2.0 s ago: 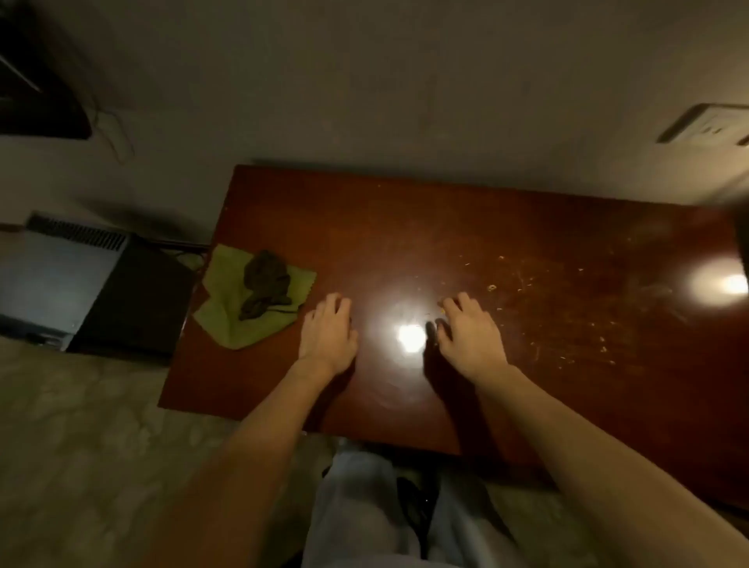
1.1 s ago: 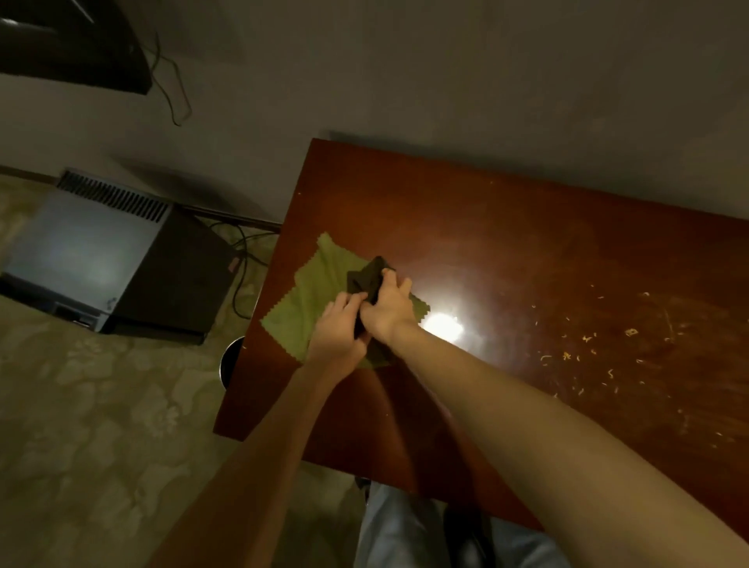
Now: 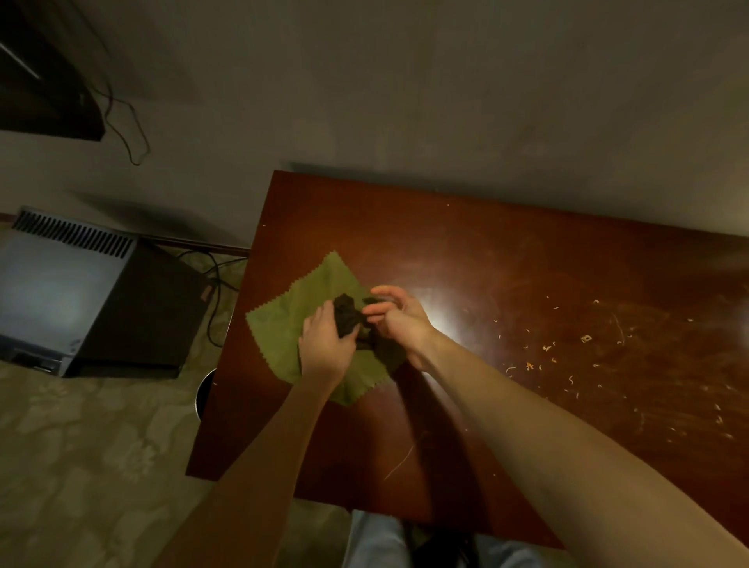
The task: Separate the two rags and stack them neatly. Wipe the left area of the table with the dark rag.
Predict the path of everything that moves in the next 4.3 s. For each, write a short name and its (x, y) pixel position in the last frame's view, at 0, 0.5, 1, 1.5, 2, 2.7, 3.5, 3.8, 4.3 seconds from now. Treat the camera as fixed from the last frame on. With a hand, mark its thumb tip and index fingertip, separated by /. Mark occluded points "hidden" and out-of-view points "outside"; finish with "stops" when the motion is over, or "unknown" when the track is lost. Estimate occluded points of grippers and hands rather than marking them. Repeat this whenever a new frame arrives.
dark olive rag: (355, 320) (298, 304) (429, 300) outside outside outside (364, 318) (343, 311) (349, 265)
light green rag: (318, 328) (329, 343) (478, 336) outside outside outside hidden hidden hidden
left hand: (356, 324)/(340, 309) (313, 302)/(277, 290) (431, 313)/(424, 294) outside outside outside (342, 311)/(338, 307) (321, 296)/(319, 279) (320, 295)/(305, 262)
right hand: (385, 325)/(369, 300) (341, 346)/(342, 312) (474, 327)/(499, 327) outside outside outside (389, 310)/(389, 302) (383, 288)/(374, 272) (365, 278)/(368, 254)

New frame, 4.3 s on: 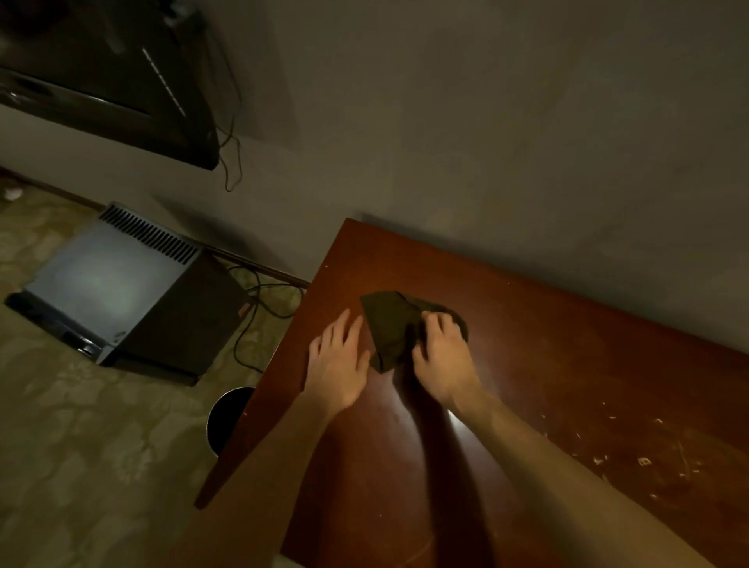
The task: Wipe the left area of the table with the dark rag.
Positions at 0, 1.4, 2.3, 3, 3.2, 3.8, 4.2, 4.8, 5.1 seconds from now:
dark olive rag: (407, 327) (377, 255) (357, 242) (380, 301) (377, 273) (353, 284) (373, 292) (352, 252) (349, 308)
left hand: (368, 347)/(360, 311) (331, 348)/(323, 320) (320, 344)/(301, 319) (320, 346)/(302, 319) (322, 345)/(302, 320) (320, 343)/(302, 319) (320, 343)/(301, 319) (320, 346)/(301, 318) (314, 345)/(298, 322)
right hand: (417, 341)/(424, 317) (354, 261)/(361, 237) (337, 245)/(347, 221) (356, 305)/(369, 278) (351, 276)/(366, 251) (334, 298)/(328, 269) (353, 300)/(357, 271) (330, 260)/(332, 236) (327, 326)/(324, 295)

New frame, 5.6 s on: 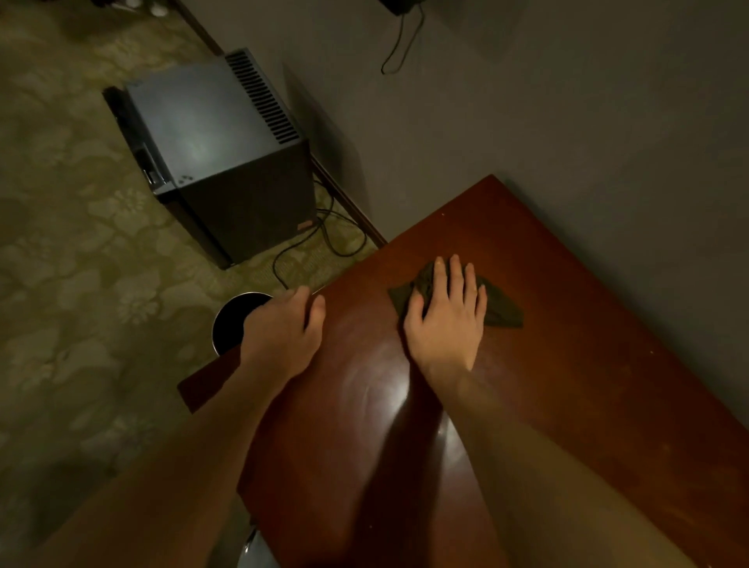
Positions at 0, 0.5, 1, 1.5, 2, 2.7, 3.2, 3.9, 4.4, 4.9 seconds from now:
dark olive rag: (451, 300) (416, 262) (394, 341) (410, 263) (330, 345) (414, 266) (327, 389) (232, 376) (399, 376) (462, 316)
left hand: (319, 297)/(311, 312) (322, 313)/(345, 277) (293, 328)/(295, 305) (260, 324)/(258, 346) (262, 324)/(262, 340) (265, 322)/(262, 342) (197, 306)/(222, 331) (192, 344)/(204, 358) (256, 351)/(257, 320) (402, 301)/(407, 271)
right hand: (421, 291)/(443, 261) (387, 278)/(389, 238) (360, 350)/(375, 309) (377, 262)/(393, 233) (301, 374)/(298, 322) (382, 267)/(397, 236) (305, 430)/(284, 379) (189, 428)/(185, 377) (366, 379)/(389, 339) (426, 317)/(444, 281)

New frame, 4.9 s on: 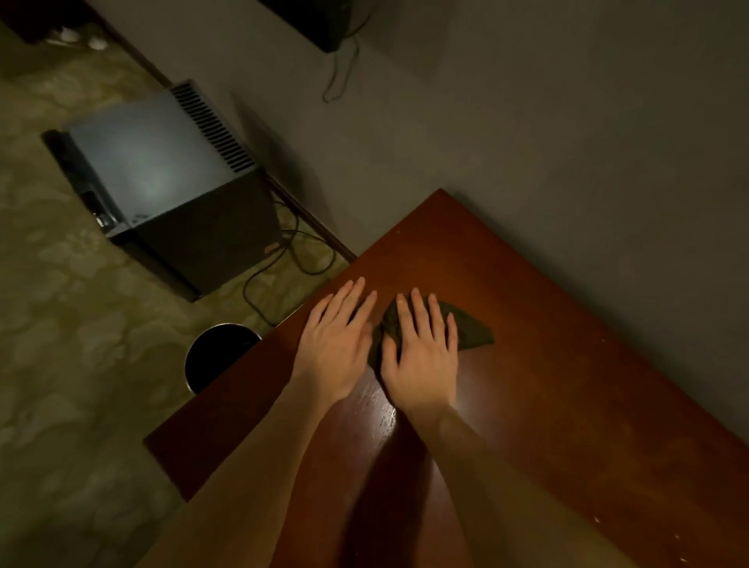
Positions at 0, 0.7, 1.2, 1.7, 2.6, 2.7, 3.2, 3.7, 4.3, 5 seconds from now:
dark olive rag: (426, 329) (469, 252) (430, 325) (452, 293) (482, 266) (491, 258) (437, 332) (396, 383) (452, 331) (334, 519)
left hand: (366, 322)/(368, 291) (375, 317)/(373, 283) (370, 316)/(373, 284) (383, 299)/(389, 270) (385, 300)/(393, 266) (384, 300)/(394, 266) (383, 290)/(396, 265) (380, 298)/(393, 269) (389, 286)/(397, 263) (295, 392)/(326, 360)
right hand: (391, 334)/(406, 297) (441, 246)/(459, 222) (390, 323)/(410, 294) (416, 283)/(441, 258) (451, 252)/(479, 236) (459, 244)/(486, 228) (400, 317)/(433, 299) (360, 361)/(398, 342) (419, 309)/(455, 297) (299, 498)/(341, 461)

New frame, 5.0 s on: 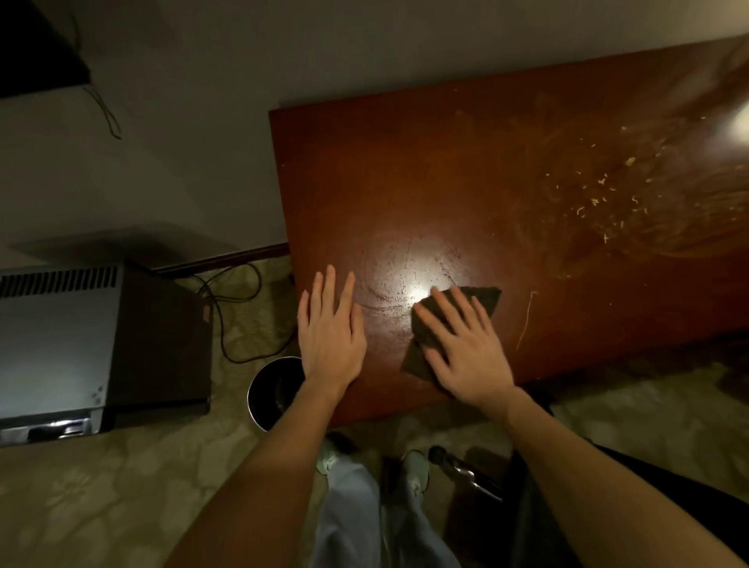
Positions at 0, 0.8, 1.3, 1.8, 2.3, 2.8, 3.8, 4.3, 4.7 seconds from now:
dark olive rag: (451, 327) (525, 321) (481, 328) (444, 222) (449, 291) (424, 176) (409, 233) (363, 131) (302, 150)
left hand: (354, 305)/(346, 274) (360, 302)/(345, 269) (369, 271)/(352, 242) (370, 269)/(353, 237) (372, 251)/(348, 228) (348, 207)/(326, 178) (346, 203)/(324, 177) (344, 201)/(309, 173) (337, 200)/(302, 173)
right hand: (424, 344)/(419, 304) (500, 331)/(498, 293) (447, 345)/(456, 303) (408, 229)/(420, 199) (412, 306)/(421, 270) (389, 182)/(401, 155) (386, 250)/(387, 217) (337, 139)/(341, 114) (280, 162)/(274, 140)

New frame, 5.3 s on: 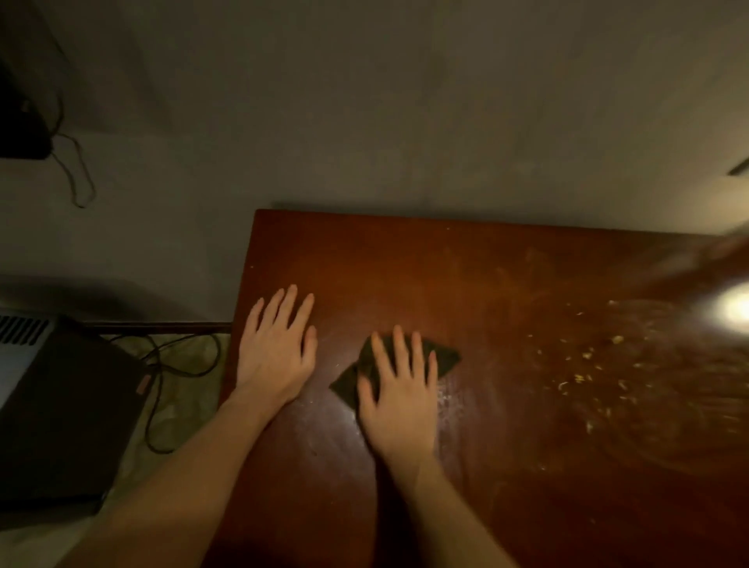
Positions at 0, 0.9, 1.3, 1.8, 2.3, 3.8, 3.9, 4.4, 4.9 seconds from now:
dark olive rag: (396, 367) (436, 237) (450, 272) (420, 422) (483, 487) (383, 503) (432, 510) (539, 484) (506, 331)
left hand: (310, 327)/(304, 295) (371, 287)/(350, 253) (371, 285)/(349, 250) (373, 312)/(369, 279) (342, 417)/(334, 371) (352, 434)/(340, 383) (357, 435)/(346, 384) (486, 418)/(478, 375) (474, 343)/(463, 318)
right hand: (363, 373)/(376, 335) (411, 230)/(428, 213) (428, 264)/(453, 246) (393, 422)/(411, 378) (455, 486)/(475, 442) (355, 519)/(367, 457) (399, 519)/(408, 461) (516, 489)/(511, 438) (479, 340)/(488, 310)

